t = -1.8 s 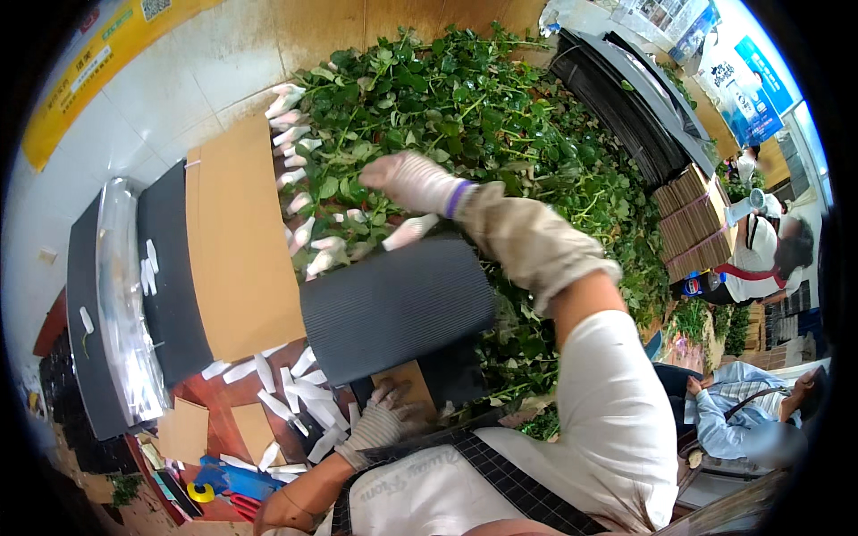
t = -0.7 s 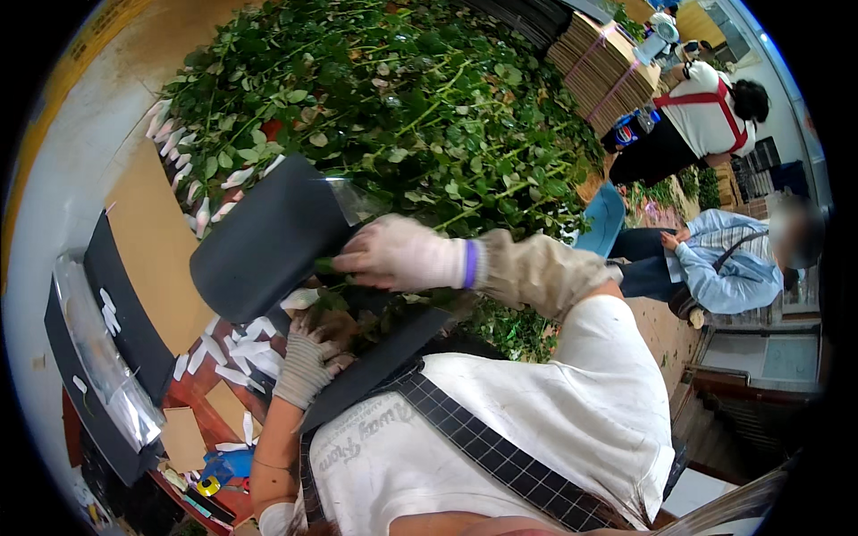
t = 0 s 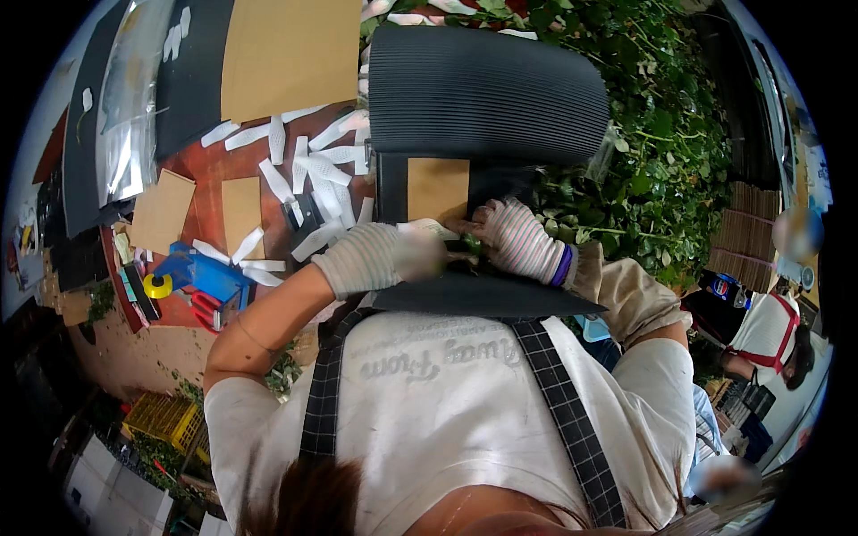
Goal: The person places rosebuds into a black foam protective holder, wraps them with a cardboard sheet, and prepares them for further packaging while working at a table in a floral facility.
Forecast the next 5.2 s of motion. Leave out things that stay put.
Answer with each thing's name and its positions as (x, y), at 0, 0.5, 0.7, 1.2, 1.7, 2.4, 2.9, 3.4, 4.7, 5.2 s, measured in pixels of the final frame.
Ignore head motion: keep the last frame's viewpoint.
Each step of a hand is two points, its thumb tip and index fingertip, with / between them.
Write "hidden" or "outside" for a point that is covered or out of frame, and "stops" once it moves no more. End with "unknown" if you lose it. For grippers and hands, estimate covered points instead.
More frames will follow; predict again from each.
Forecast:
pink long-stemmed rose: (483, 230) (481, 233) (482, 240) (509, 235) (509, 235) (509, 235) hidden hidden hidden hidden
pink long-stemmed rose: hidden hidden hidden hidden outside (795, 185) (500, 212) (489, 216) hidden hidden
white mesh bud sleeve: (421, 229) (397, 229) (322, 210) hidden hidden hidden hidden hidden hidden hidden
white mesh bud sleeve: hidden hidden hidden hidden outside hidden (423, 209) (352, 213) hidden hidden
left hand: (413, 272)/(429, 248) (374, 238)/(376, 227) (313, 225)/(307, 213) (434, 252)/(441, 219) (435, 261)/(446, 237) (425, 251)/(432, 225) (406, 242)/(408, 226) (332, 213)/(327, 204) (428, 255)/(439, 227) (420, 254)/(428, 237)
right hand: (484, 246)/(448, 217) (484, 248)/(452, 223) (485, 245)/(452, 219) (485, 243)/(462, 224) outside (742, 185)/(739, 130) (480, 229)/(451, 199) (477, 227)/(447, 199) (593, 40)/(577, 16) outside

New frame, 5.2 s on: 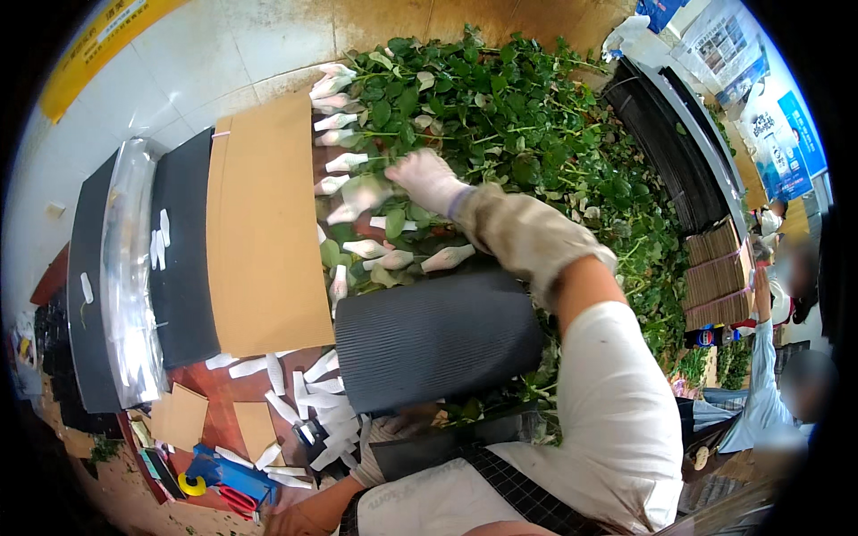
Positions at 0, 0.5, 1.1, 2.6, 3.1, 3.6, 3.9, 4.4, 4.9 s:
pink long-stemmed rose: (429, 181) (447, 261) (468, 372) hidden hidden hidden hidden hidden hidden
pink long-stemmed rose: hidden hidden hidden (406, 125) (557, 68) (781, 223) (475, 367) (466, 362) (464, 361)
white mesh bud sleeve: (357, 200) (374, 285) (402, 399) hidden hidden hidden hidden hidden hidden
white mesh bud sleeve: hidden hidden hidden (334, 124) (527, 8) (760, 212) (403, 391) (396, 388) (384, 388)
left hand: (419, 441)/(423, 425) (423, 438)/(421, 401) (423, 430)/(411, 413) (432, 437)/(433, 409) (429, 441)/(428, 412) (428, 432)/(428, 405) (429, 437)/(431, 411) (394, 412)/(392, 392) (352, 391)/(347, 382)

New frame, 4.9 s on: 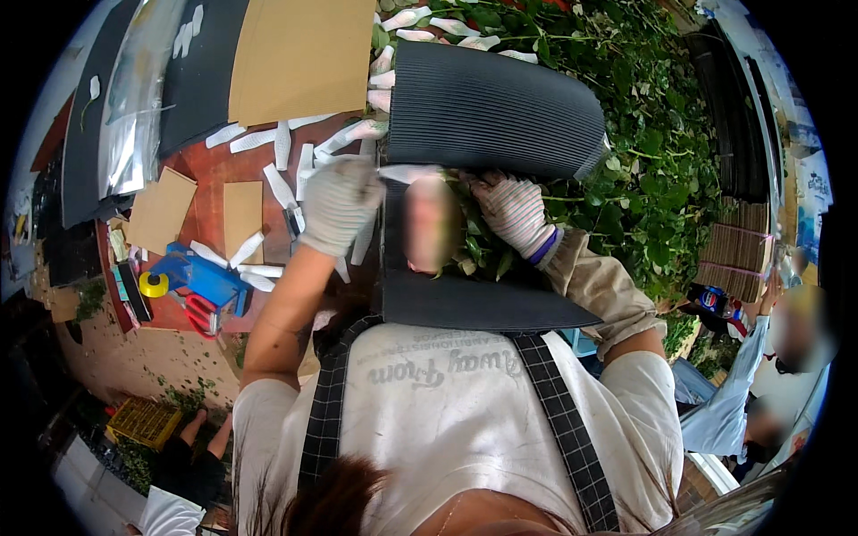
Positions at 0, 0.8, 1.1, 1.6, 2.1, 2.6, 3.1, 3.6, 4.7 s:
black corrugated wrapping sheet: (485, 161) (485, 161) (485, 161) (485, 161) (485, 161) (485, 161) (485, 161) (485, 161) (512, 214)
pink long-stemmed rose: (493, 182) (505, 185) (511, 188) (511, 188) (499, 183) (499, 199) (504, 185) (509, 189) hidden
left hand: (366, 174)/(363, 164) (440, 230)/(447, 190) (364, 194)/(366, 158) (433, 228)/(436, 198) (429, 227)/(432, 197) (432, 230)/(428, 216) (436, 229)/(444, 198) (420, 229)/(430, 197) (301, 218)/(274, 197)
right hand: (483, 194)/(462, 172) (486, 203)/(463, 176) (679, 271)/(694, 243) (497, 207)/(491, 183) (483, 190)/(473, 168) (505, 202)/(480, 178) (496, 190)/(485, 175) (555, 231)/(543, 193) (429, 224)/(433, 180)

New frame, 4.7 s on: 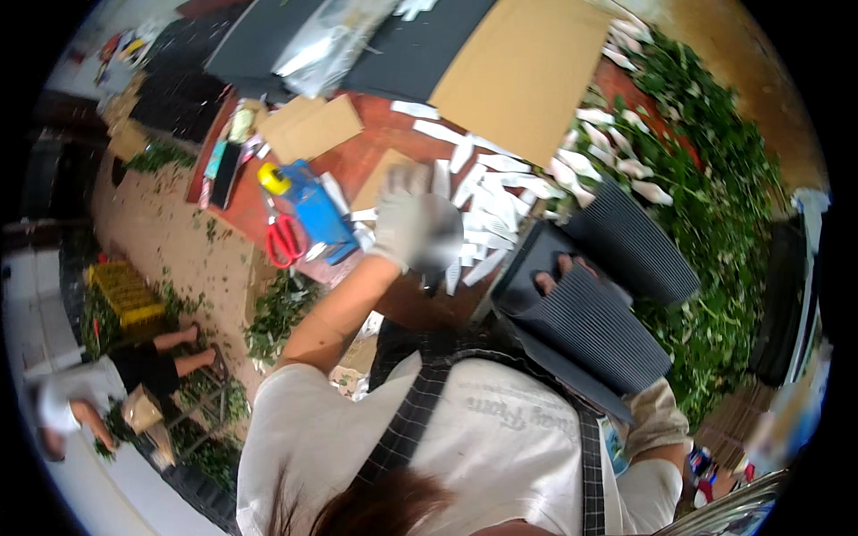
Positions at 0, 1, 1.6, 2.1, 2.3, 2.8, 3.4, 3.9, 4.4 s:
black corrugated wrapping sheet: (597, 308) (564, 332) (583, 301) (592, 294) (604, 288) stops
small brown cardboard rectangle: (382, 188) (559, 280) (593, 273) (563, 282) stops
pink long-stemmed rose: hidden hidden (690, 172) (690, 172) (690, 172) (753, 196) (697, 175) (679, 178) hidden
left hand: (436, 218)/(427, 186) (539, 273)/(523, 269) (535, 293)/(577, 257) (533, 290)/(556, 258) (533, 293)/(549, 267) (536, 297)/(544, 275) (533, 297)/(542, 278) (537, 292)/(554, 270) (522, 293)/(537, 269)
right hand: (537, 283)/(555, 251) (560, 317)/(567, 280) (564, 341)/(556, 310) (555, 379)/(557, 337) (704, 207)/(709, 183) (757, 209)/(759, 181) (684, 188)/(687, 178) (664, 183)/(675, 175) (644, 255)/(644, 207)

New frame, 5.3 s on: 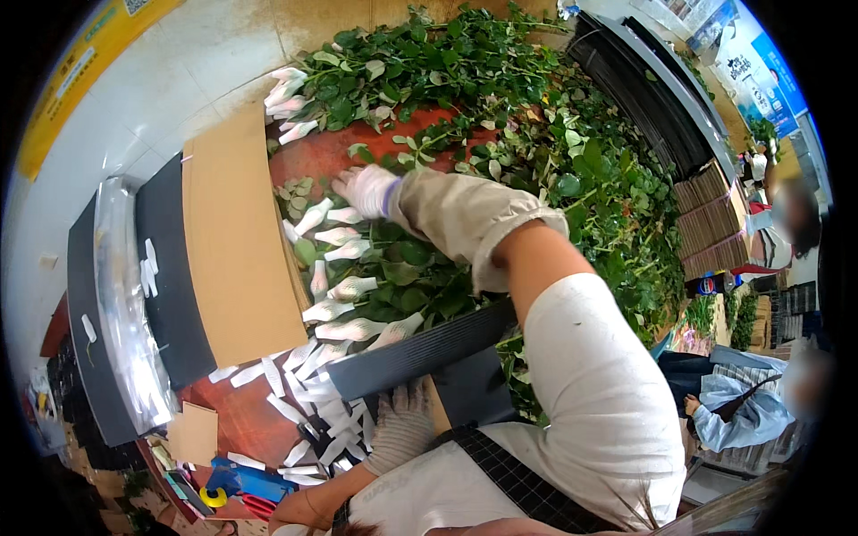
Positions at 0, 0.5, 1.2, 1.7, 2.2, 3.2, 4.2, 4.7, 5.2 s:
pink long-stemmed rose: (416, 194) (733, 53) (510, 393) (492, 409) (487, 406) (502, 413) stops
pink long-stemmed rose: hidden hidden hidden hidden hidden (397, 155) (652, 107) (593, 113) (728, 216)
white mesh bud sleeve: hidden hidden (436, 425) (433, 434) (399, 448) hidden hidden hidden hidden
white mesh bud sleeve: hidden hidden hidden hidden hidden (313, 161) (550, 63) (452, 140) (406, 213)
left hand: (424, 412)/(419, 383) (428, 410)/(417, 369) (410, 391)/(411, 373) (414, 450)/(407, 437) (404, 455)/(404, 431) (439, 434)/(432, 399) (423, 440)/(426, 429) (413, 437)/(414, 428) (407, 437)/(407, 424)

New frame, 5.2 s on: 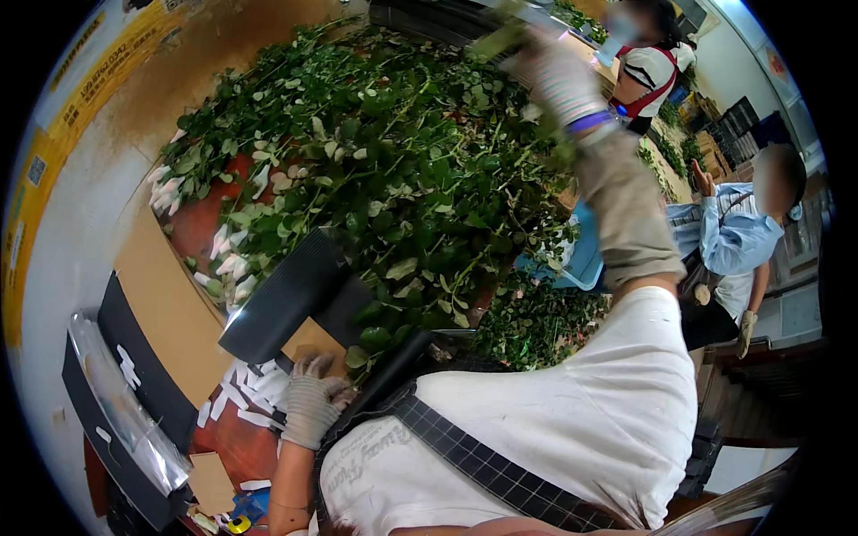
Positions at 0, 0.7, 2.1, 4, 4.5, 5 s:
pink long-stemmed rose: (523, 47) (408, 157) hidden (384, 327) (384, 327) hidden
pink long-stemmed rose: hidden hidden hidden (354, 219) (369, 264) (376, 308)
white mesh bud sleeve: (254, 220) (283, 264) hidden hidden hidden hidden

